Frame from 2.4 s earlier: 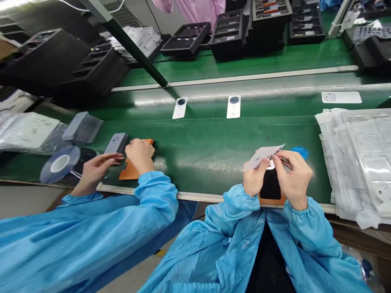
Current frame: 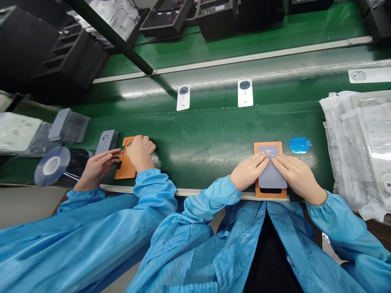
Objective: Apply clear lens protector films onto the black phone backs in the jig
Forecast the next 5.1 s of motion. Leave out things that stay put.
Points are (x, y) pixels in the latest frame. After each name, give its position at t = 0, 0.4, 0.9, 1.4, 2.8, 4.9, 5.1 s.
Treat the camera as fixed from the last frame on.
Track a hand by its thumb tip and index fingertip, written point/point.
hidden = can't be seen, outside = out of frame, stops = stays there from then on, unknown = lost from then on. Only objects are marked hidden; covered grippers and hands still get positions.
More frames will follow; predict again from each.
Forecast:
white phone back cover with grey inner side: (271, 167) (271, 172) (271, 169) (270, 167) (248, 176) hidden (276, 240)
left hand: (260, 167)/(268, 160) (261, 168)/(267, 162) (259, 177)/(266, 168) (258, 176)/(266, 165) (278, 179)/(269, 175) unknown
right hand: (280, 167)/(270, 161) (277, 167)/(269, 155) (281, 178)/(271, 161) (280, 180)/(273, 162) (278, 178)/(279, 179) unknown

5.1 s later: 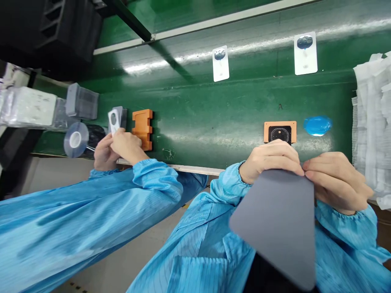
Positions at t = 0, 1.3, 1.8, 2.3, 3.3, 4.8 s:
white phone back cover with grey inner side: (281, 220) (286, 54) stops
white phone back cover with grey inner side: (305, 53) (315, 39) (289, 64) (252, 99) (217, 111) (274, 126)
left hand: (297, 177)/(298, 175) (261, 104)/(259, 108) (261, 105)/(260, 102) (263, 118)/(262, 119) (234, 116)/(237, 120) (272, 138)/(281, 127)

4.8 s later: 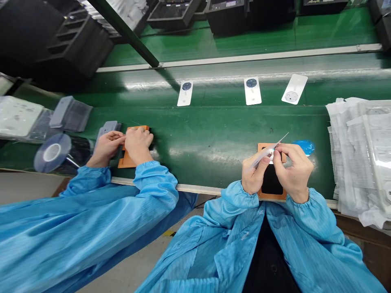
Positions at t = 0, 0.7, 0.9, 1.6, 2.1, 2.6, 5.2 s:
white phone back cover with grey inner side: (269, 151) (247, 143) (259, 153) (275, 168) (272, 169) (273, 170) (269, 84)
white phone back cover with grey inner side: (252, 90) (252, 90) (252, 90) (252, 90) (252, 90) (252, 90) (242, 93)
left hand: (266, 158)/(273, 149) (245, 144)/(249, 138) (256, 160)/(262, 150) (263, 167)/(271, 162) (262, 174)/(270, 166) (262, 173)/(271, 160) (253, 118)/(243, 109)
right hand: (278, 151)/(274, 152) (309, 151)/(310, 153) (312, 152)/(314, 154) (285, 170)/(275, 161) (282, 176)/(272, 159) (283, 175)/(272, 162) outside

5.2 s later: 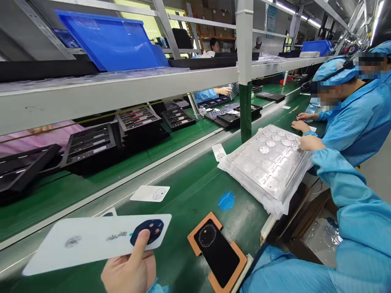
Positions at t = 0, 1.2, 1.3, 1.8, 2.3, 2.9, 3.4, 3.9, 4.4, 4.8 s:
white phone back cover with grey inner side: (101, 242) (144, 260) (141, 267) (133, 270) (180, 244) (190, 236) (167, 256) (213, 247) stops
round white lens film: hidden hidden hidden (204, 237) (196, 244) (196, 244) (196, 244) hidden hidden hidden
left hand: (155, 229)/(141, 229) (170, 246)/(169, 245) (166, 252)/(165, 250) (161, 253)/(170, 254) (186, 243)/(199, 226) (198, 242)/(200, 221) (174, 257)/(182, 238) (210, 254)/(214, 235) (211, 258)/(214, 241) (219, 278)/(215, 250)

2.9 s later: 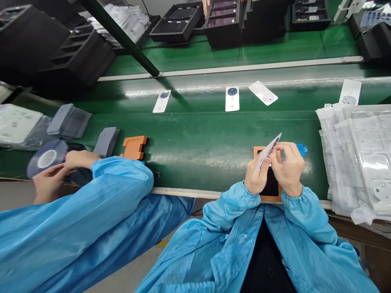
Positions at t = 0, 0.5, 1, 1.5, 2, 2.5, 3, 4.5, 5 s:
white phone back cover with grey inner side: (268, 152) (247, 148) (269, 171) (268, 173) (268, 172) (300, 173) (318, 182) hidden hidden
left hand: (267, 160)/(273, 147) (247, 152)/(253, 145) (259, 170)/(269, 163) (258, 173)/(265, 166) (255, 186)/(263, 172) (286, 179)/(285, 179) (286, 188)/(291, 192) unknown
right hand: (275, 150)/(272, 151) (308, 153)/(309, 156) (279, 171)/(271, 163) (278, 175)/(268, 162) (282, 184)/(268, 172) (309, 170)/(302, 169) (311, 187)/(295, 179) unknown

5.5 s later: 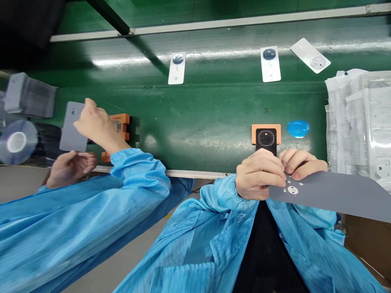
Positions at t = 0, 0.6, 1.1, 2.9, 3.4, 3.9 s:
white phone back cover with grey inner side: (330, 193) (288, 110) (263, 56) (281, 55) stops
white phone back cover with grey inner side: (270, 63) (270, 63) hidden (214, 110) (216, 113) (207, 116)
left hand: (288, 193)/(283, 187) (268, 120)/(257, 121) (245, 97)/(243, 99) (229, 115)/(222, 114) (226, 115)/(228, 113) (214, 116)/(223, 114)

